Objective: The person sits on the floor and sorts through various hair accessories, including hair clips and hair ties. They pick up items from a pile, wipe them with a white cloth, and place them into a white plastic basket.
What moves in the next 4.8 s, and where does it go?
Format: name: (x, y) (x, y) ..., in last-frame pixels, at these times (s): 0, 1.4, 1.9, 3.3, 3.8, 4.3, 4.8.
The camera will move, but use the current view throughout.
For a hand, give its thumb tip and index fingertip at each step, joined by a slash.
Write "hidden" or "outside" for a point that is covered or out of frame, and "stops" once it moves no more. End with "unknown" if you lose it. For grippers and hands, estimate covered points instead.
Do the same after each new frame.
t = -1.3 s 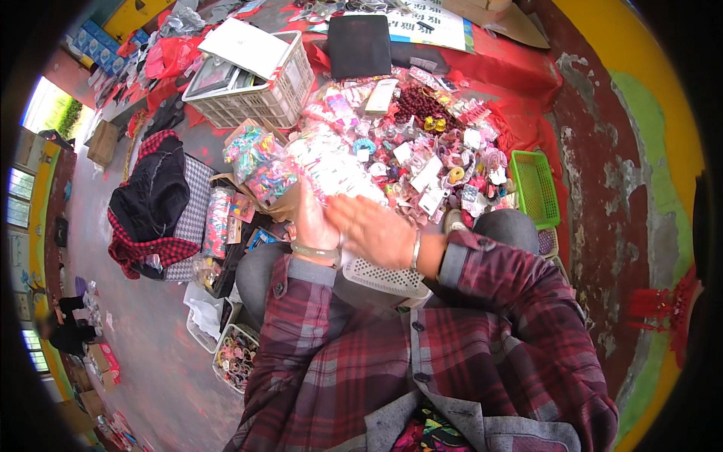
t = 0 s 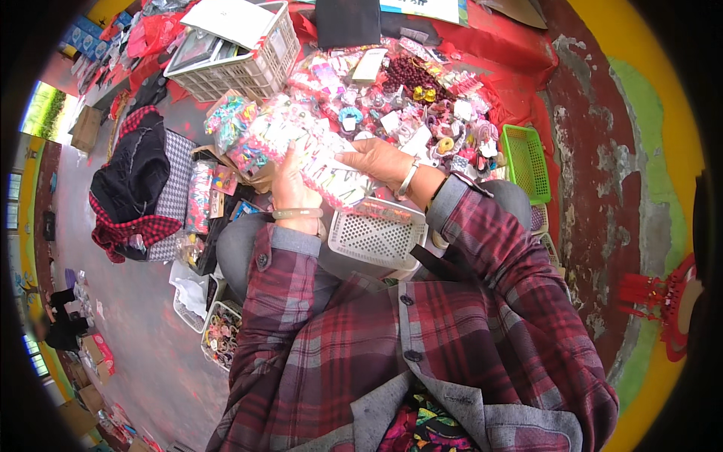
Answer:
clear packet of pink hair clips: (305, 150) (246, 151) (198, 165) (198, 185) (197, 191) stops
clear packet of blue and red hair clips: (200, 197) (200, 197) hidden hidden (171, 227) (240, 162) (350, 165)
white wiping cloth: hidden hidden hidden (398, 226) (382, 215) (392, 104) (338, 131)
left hand: (289, 141)/(303, 132) (233, 156)/(239, 146) (176, 179)/(182, 164) (200, 203)/(186, 194) (172, 244)/(162, 225) (214, 163)/(231, 141) (312, 148)/(341, 136)
right hand: (337, 160)/(341, 167) (384, 224)/(383, 223) (385, 218)/(388, 218) (400, 221)/(391, 220) (382, 202)/(378, 203) (423, 96)/(400, 87) (343, 175)/(329, 134)

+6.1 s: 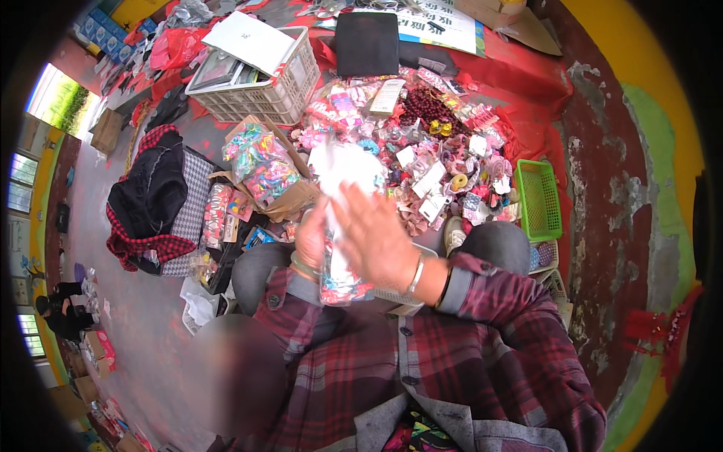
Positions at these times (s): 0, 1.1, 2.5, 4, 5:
clear packet of blue and red hair clips: (345, 224) (344, 225) (347, 212) (340, 199) (349, 202)
white wiping cloth: (346, 172) (324, 168) (326, 157) (336, 166) (333, 176)
left hand: (322, 201)/(342, 185) (321, 199)/(337, 179) (312, 196)/(329, 179) (312, 192)/(334, 172) (324, 199)/(347, 182)
right hand: (342, 234)/(339, 193) (346, 191)/(326, 156) (335, 195)/(331, 154) (340, 200)/(331, 160) (338, 200)/(339, 155)

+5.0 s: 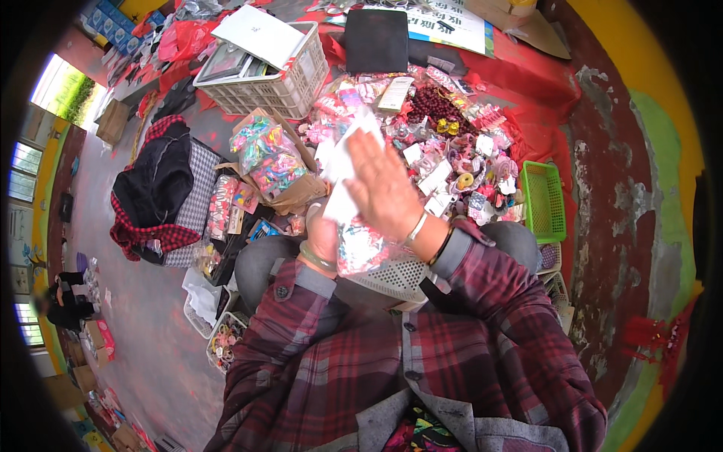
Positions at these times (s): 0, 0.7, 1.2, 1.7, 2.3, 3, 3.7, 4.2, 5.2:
clear packet of blue and red hair clips: (359, 194) (364, 192) (370, 176) (355, 191) (329, 176) (357, 202) (362, 217) (354, 207) (365, 199)
white wiping cloth: (345, 167) (387, 143) (387, 162) (383, 164) (327, 230) (331, 198) (352, 171) (351, 179) (363, 156)
left hand: (334, 190)/(357, 175) (338, 181)/(364, 175) (360, 190)/(347, 158) (341, 183)/(351, 164) (290, 170)/(333, 153) (326, 186)/(347, 171) (351, 193)/(367, 178) (323, 174)/(352, 165) (336, 180)/(359, 169)
right hand: (349, 192)/(352, 147) (395, 142)/(392, 139) (385, 154)/(370, 157) (384, 164)/(366, 162) (339, 239)/(318, 202) (337, 213)/(332, 167) (367, 165)/(372, 132) (356, 197)/(355, 161) (369, 163)/(366, 143)

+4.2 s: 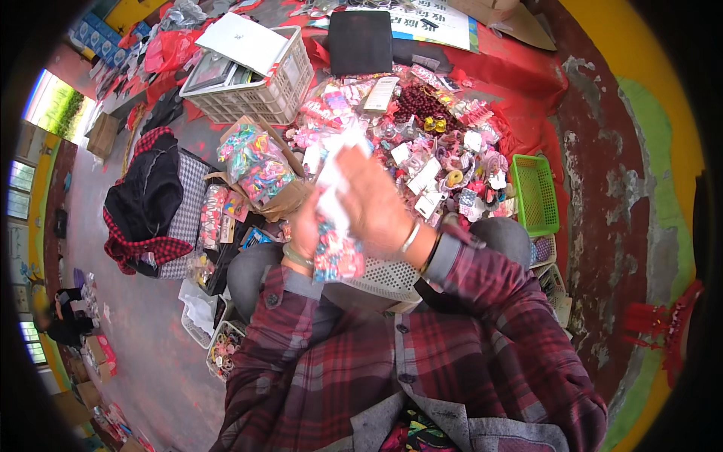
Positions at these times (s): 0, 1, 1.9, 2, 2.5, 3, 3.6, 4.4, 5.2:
clear packet of blue and red hair clips: (340, 211) (350, 203) (327, 194) (312, 185) (332, 188) (335, 197) (355, 194) (316, 189) (300, 161)
white wiping cloth: (334, 184) (346, 159) (328, 193) (312, 235) (306, 237) (315, 215) (379, 156) (336, 202) (370, 164)
left hand: (306, 180)/(335, 170) (320, 185)/(342, 172) (299, 181)/(328, 162) (288, 179)/(320, 160) (294, 214)/(313, 182) (303, 186)/(332, 171) (345, 196)/(349, 170) (292, 176)/(302, 168) (271, 171)/(262, 165)
right hand: (340, 201)/(337, 165) (352, 166)/(348, 146) (337, 215)/(330, 176) (326, 238)/(318, 198) (316, 242)/(305, 200) (324, 219)/(321, 175) (383, 131)/(369, 130) (335, 199)/(343, 197) (365, 165)/(362, 161)

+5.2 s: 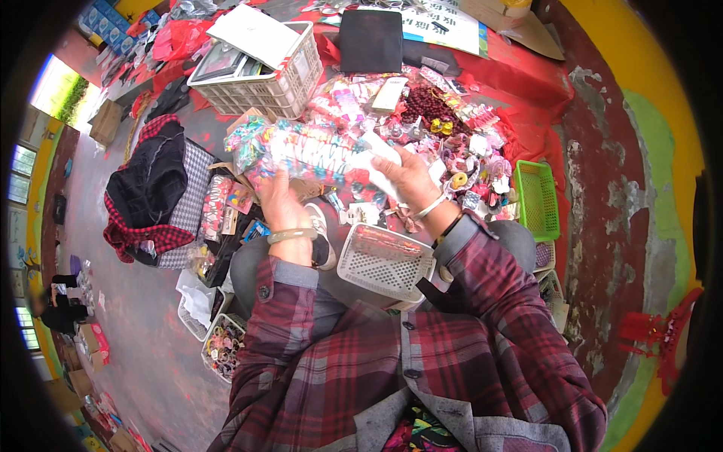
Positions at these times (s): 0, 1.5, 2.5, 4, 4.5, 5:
clear packet of blue and red hair clips: (311, 155) (374, 232) (359, 226) (359, 230) (353, 218) (357, 222)
white wiping cloth: (380, 162) (376, 190) (365, 183) (357, 178) (380, 156) (365, 181)
left hand: (281, 163)/(272, 158) (382, 214)/(382, 187) (369, 205)/(371, 191) (374, 209)/(377, 195) (359, 199)/(359, 183) (356, 196)/(360, 180)
right hand: (375, 162)/(372, 158) (378, 163)/(387, 172) (370, 181)/(363, 175) (356, 187)/(380, 182) (395, 139)/(382, 143) (367, 181)/(373, 176)

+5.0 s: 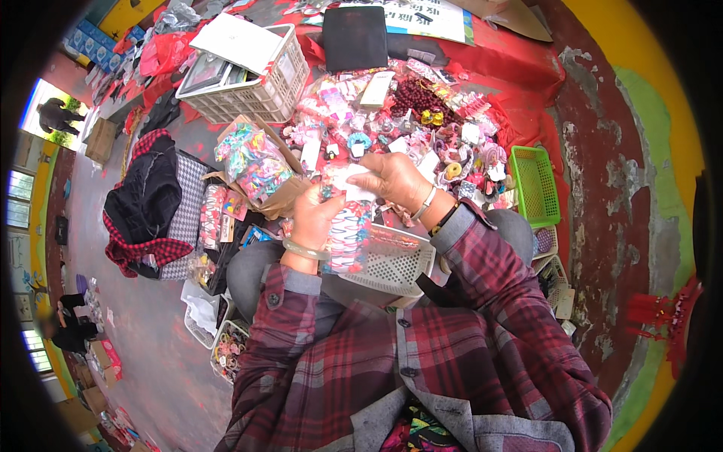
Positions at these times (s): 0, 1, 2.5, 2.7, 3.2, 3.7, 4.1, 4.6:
clear packet of blue and red hair clips: (347, 223) (300, 195) (335, 204) (336, 201) (343, 199) (343, 208) (312, 182) (335, 202)
white wiping cloth: (352, 181) (338, 228) (312, 176) (307, 156) (311, 134) (305, 164) (314, 238) (315, 199)
left hand: (344, 196)/(348, 180) (274, 170)/(269, 161) (298, 177)/(322, 157) (302, 183)/(325, 169) (310, 181)/(334, 168) (311, 181)/(334, 164) (284, 173)/(318, 164) (305, 178)/(329, 165)
right hand: (354, 181)/(360, 174) (333, 220)/(330, 221) (321, 197)/(313, 154) (317, 182)/(308, 142) (319, 151)/(316, 111) (311, 170)/(300, 135) (326, 244)/(302, 211) (324, 203)/(305, 167)

